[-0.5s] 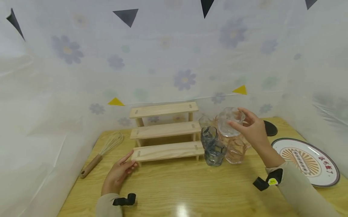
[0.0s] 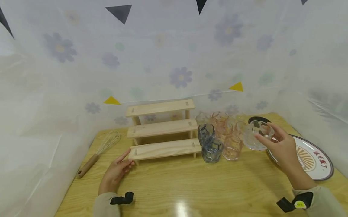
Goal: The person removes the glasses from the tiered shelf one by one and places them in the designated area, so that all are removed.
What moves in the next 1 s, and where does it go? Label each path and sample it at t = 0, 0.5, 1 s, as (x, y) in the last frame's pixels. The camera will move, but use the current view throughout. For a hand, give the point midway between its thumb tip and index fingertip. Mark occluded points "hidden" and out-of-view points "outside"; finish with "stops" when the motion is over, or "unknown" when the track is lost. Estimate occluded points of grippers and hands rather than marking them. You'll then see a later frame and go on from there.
clear faceted glass: (257, 136) (258, 147) (253, 149)
right hand: (264, 128) (265, 141) (262, 143)

